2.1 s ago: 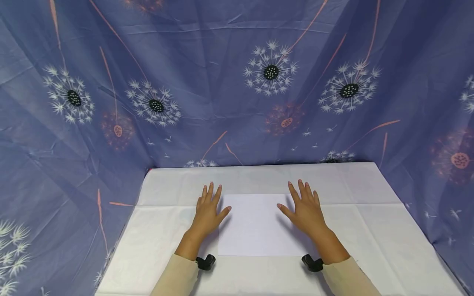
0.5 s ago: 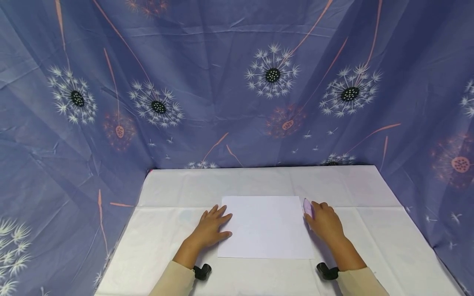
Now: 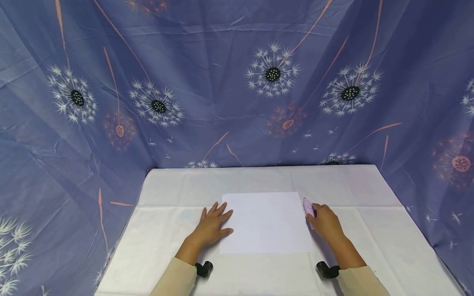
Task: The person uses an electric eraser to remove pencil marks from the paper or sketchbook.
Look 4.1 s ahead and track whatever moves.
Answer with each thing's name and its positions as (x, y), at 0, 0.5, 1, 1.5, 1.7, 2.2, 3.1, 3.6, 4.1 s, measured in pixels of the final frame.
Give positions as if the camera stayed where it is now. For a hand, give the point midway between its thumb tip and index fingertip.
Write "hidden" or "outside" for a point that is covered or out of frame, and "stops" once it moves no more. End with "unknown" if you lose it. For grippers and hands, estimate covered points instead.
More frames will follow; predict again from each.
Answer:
white sheet of paper: (264, 222) (264, 216) (263, 212) (262, 208) stops
lilac electric eraser: (310, 210) (313, 214) (303, 211) (298, 214) (298, 215) (301, 218) (298, 222) stops
right hand: (316, 212) (319, 212) (310, 212) (302, 212) (302, 213) (303, 217) (299, 222) stops

